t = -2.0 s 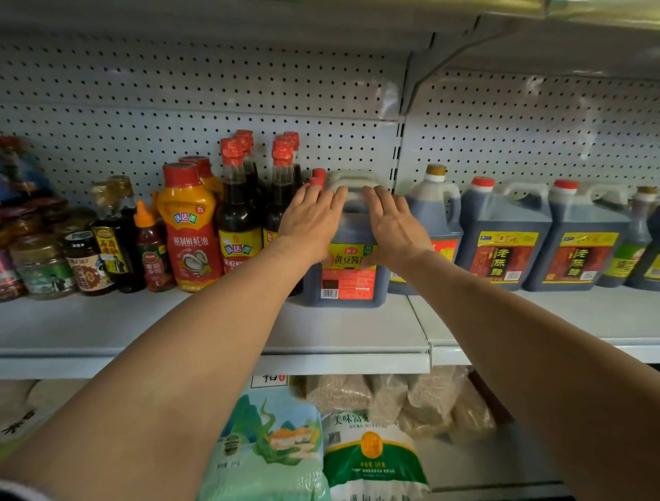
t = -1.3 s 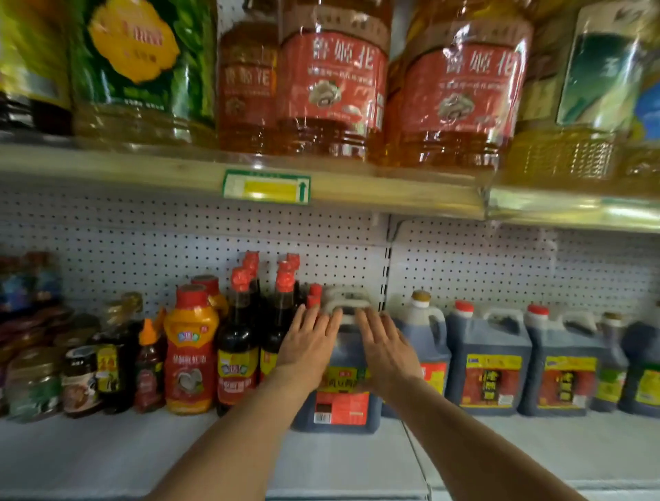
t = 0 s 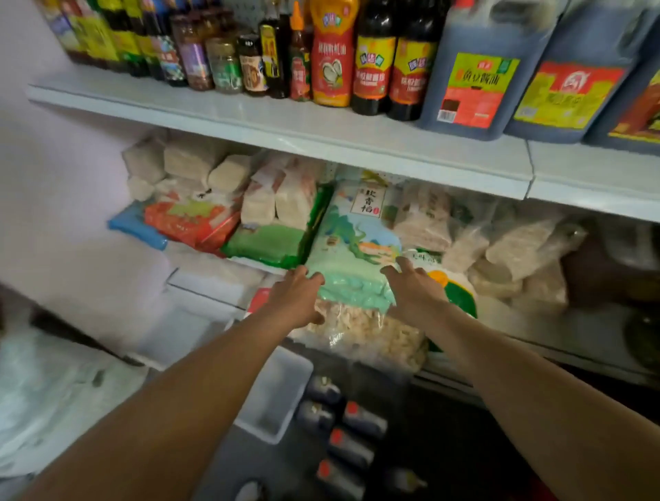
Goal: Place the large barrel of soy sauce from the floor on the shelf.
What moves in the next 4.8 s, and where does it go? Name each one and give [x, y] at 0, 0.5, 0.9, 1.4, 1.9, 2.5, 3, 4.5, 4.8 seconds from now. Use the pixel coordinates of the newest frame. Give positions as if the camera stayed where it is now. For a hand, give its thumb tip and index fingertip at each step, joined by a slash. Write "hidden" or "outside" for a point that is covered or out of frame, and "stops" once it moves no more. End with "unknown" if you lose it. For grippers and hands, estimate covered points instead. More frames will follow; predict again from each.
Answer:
gold-capped soy sauce jug with red and yellow label: [315, 416] [315, 416] [315, 416] [315, 414] [312, 411] [315, 382] [386, 299] [584, 84] [589, 82]
left hand: [324, 321]/[320, 282] [286, 390]/[286, 363] [290, 421]/[289, 399] [314, 419]/[313, 401] [313, 403]/[313, 393] [317, 357]/[317, 353] [373, 311]/[382, 250] [588, 83]/[564, 27] [580, 87]/outside
right hand: [393, 310]/[387, 269] [338, 400]/[343, 377] [318, 423]/[327, 410] [324, 420]/[328, 413] [320, 406]/[322, 411] [326, 357]/[329, 367] [413, 252]/[419, 278] [585, 105]/[642, 49] [589, 98]/outside

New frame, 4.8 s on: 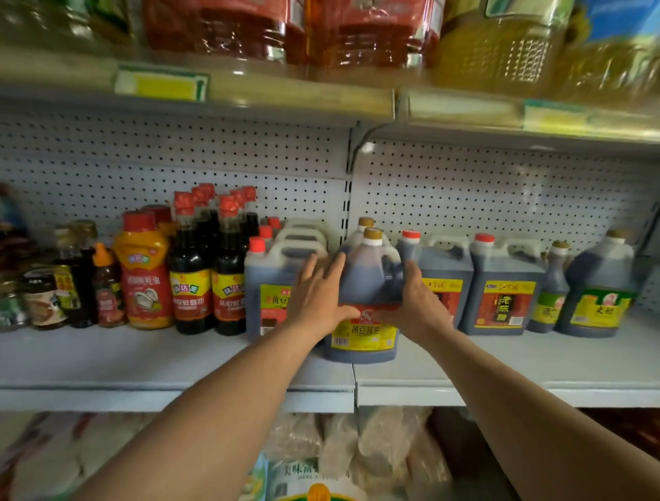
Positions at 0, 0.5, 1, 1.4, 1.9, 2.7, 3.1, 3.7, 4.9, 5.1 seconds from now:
gold-capped soy sauce jug with red and yellow label: [365, 302] [357, 244] stops
gold-capped soy sauce jug with red and yellow label: outside outside outside outside outside outside outside outside [374, 337] [380, 334]
left hand: [359, 309]/[337, 250] [222, 496]/[228, 413] outside outside outside outside outside outside [378, 339]/[362, 262] [384, 334]/[368, 260]
right hand: [369, 316]/[405, 265] [296, 490]/[318, 426] outside outside outside outside outside outside [385, 265]/[390, 286] [394, 264]/[393, 284]

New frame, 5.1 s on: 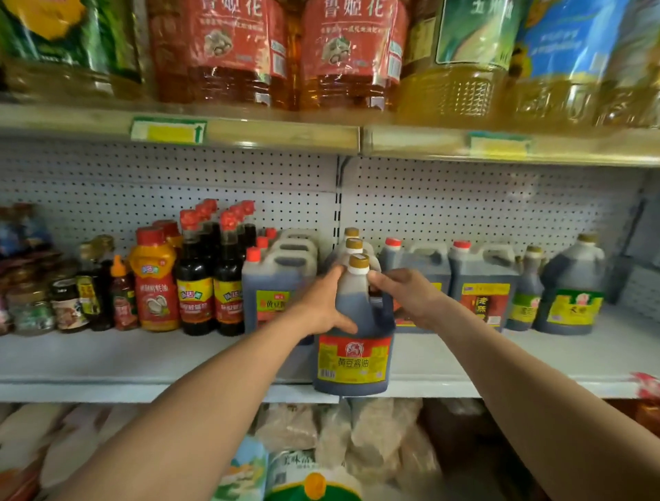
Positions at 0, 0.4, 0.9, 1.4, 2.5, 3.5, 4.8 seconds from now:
gold-capped soy sauce jug with red and yellow label: [355, 333] [352, 329] [351, 326] [351, 307] [349, 292] stops
left hand: [360, 333]/[348, 268] [359, 331]/[349, 268] [350, 344]/[345, 265] [349, 320]/[336, 259] [350, 304]/[331, 246] outside/[293, 443] outside
right hand: [368, 272]/[368, 289] [356, 345]/[382, 265] [361, 339]/[385, 285] [358, 319]/[379, 271] [355, 304]/[372, 259] outside/[366, 456] outside

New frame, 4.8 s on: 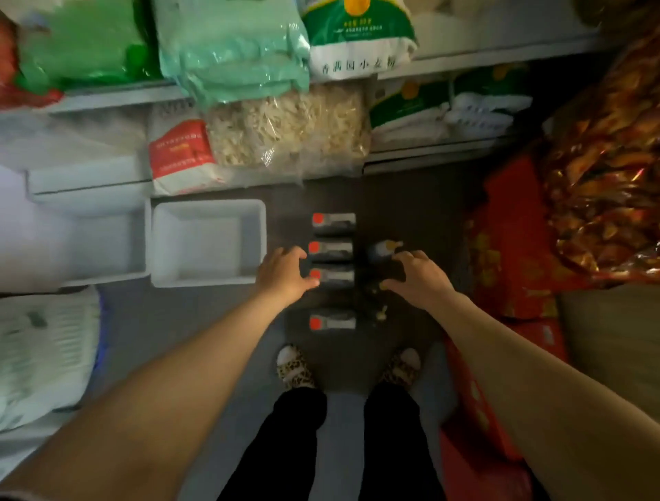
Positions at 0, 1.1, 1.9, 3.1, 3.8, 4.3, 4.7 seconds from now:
left hand: [319, 279]/[304, 255] [326, 329]/[317, 307] [329, 322]/[321, 304] unknown
right hand: [383, 281]/[393, 255] [340, 328]/[344, 321] [341, 319]/[354, 314] unknown

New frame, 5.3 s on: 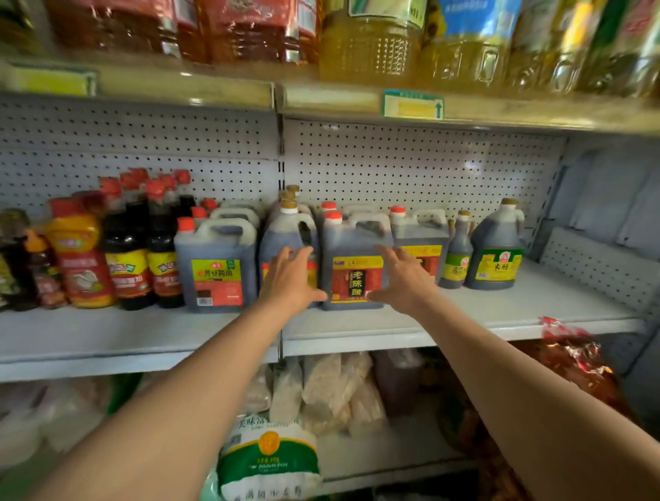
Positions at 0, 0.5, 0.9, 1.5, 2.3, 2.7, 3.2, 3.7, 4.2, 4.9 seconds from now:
red-capped dark jug with maroon and yellow label: outside outside outside outside outside outside outside outside outside [381, 300]
left hand: [326, 297]/[307, 248] outside/[161, 444] outside outside outside outside outside outside outside [365, 303]/[346, 256]
right hand: [368, 296]/[378, 245] outside/[261, 430] outside outside outside outside outside outside outside [394, 256]/[412, 267]

